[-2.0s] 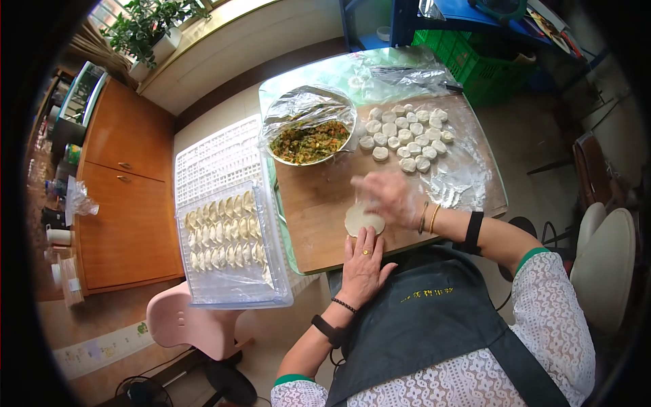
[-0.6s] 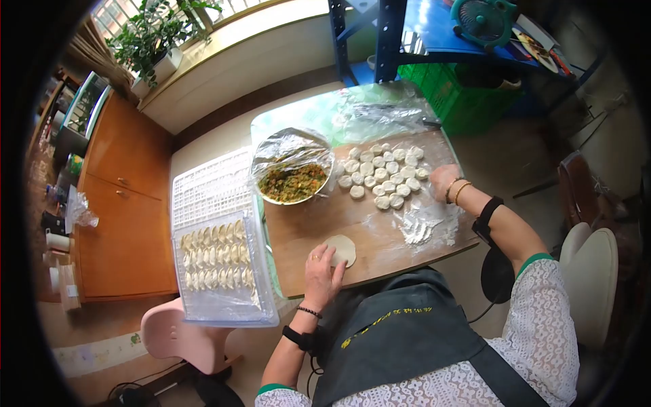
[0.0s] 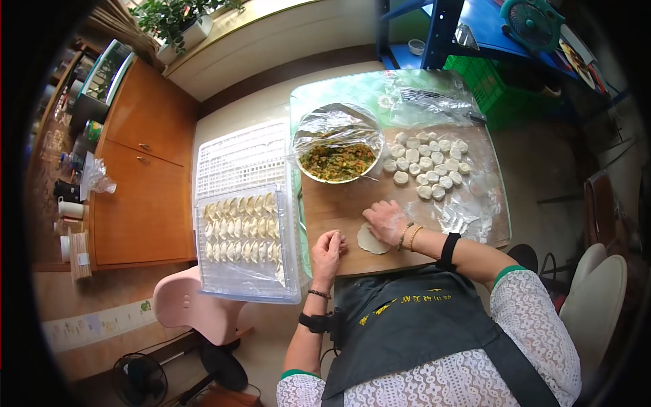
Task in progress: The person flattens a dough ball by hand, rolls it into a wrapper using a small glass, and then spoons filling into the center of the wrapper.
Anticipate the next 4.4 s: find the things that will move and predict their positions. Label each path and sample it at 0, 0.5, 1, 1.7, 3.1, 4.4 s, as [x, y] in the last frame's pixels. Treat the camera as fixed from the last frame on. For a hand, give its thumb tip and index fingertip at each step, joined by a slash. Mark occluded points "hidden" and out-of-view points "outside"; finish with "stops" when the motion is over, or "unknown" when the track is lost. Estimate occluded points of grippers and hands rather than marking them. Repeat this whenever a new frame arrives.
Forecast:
round dough wrapper: [372, 239] [372, 239] [376, 241] [360, 221] [350, 228] [331, 212]
metal spoon: [372, 179] [372, 179] [372, 179] [357, 172] [355, 176] [376, 161]
left hand: [337, 234]/[341, 233] [351, 219]/[354, 214] [376, 235]/[382, 228] [348, 209]/[367, 202] [341, 217]/[357, 211] [318, 203]/[335, 193]
right hand: [370, 226]/[370, 219] [372, 229]/[374, 225] [365, 225]/[369, 215] [365, 174]/[369, 170] [371, 187]/[367, 185] [385, 151]/[383, 155]

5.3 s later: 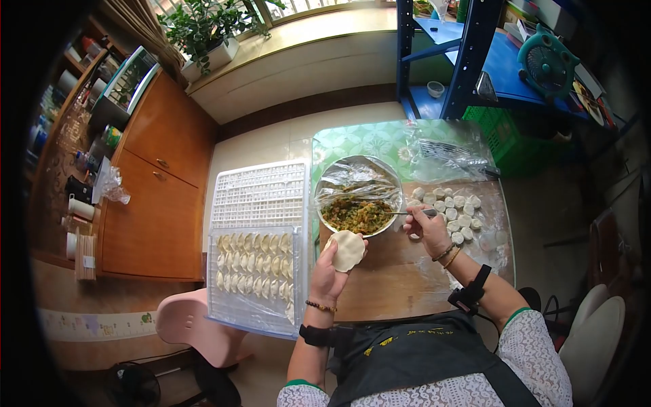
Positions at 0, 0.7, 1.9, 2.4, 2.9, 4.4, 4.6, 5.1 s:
round dough wrapper: [346, 250] [351, 246] [353, 260] [352, 260] [355, 255] [374, 287] [394, 299] [404, 321]
metal spoon: [401, 213] [369, 247] [378, 230] [393, 217] [388, 230] [395, 233] [395, 233] hidden
left hand: [333, 240]/[349, 232] [326, 232]/[355, 224] [326, 247]/[358, 240] [326, 246]/[357, 240] [329, 241]/[361, 235] [349, 271]/[381, 267] [372, 284]/[402, 281] [384, 306]/[412, 304]
right hand: [414, 208]/[408, 211] [388, 262]/[383, 257] [391, 232]/[386, 227] [405, 209]/[400, 213] [407, 228]/[400, 226] [421, 258]/[421, 257] [414, 290]/[418, 293] [416, 316]/[417, 313]

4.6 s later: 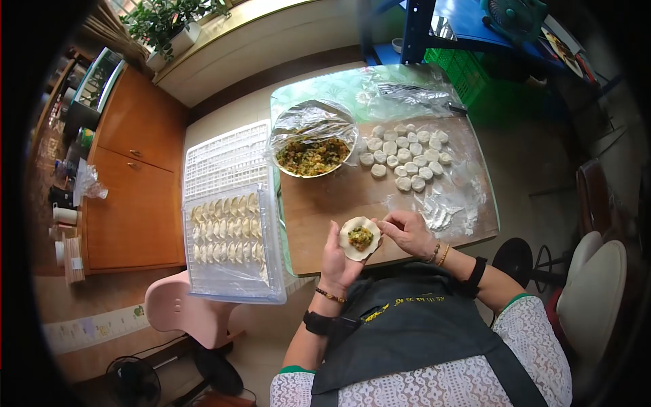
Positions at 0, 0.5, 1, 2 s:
round dough wrapper: [359, 238] [375, 264] [384, 277] [387, 282]
left hand: [332, 222]/[365, 217] [350, 248]/[382, 244] [359, 257]/[395, 259] [363, 262]/[400, 266]
right hand: [378, 225]/[385, 230] [387, 256]/[388, 253] [392, 265]/[394, 262] [394, 270]/[393, 271]

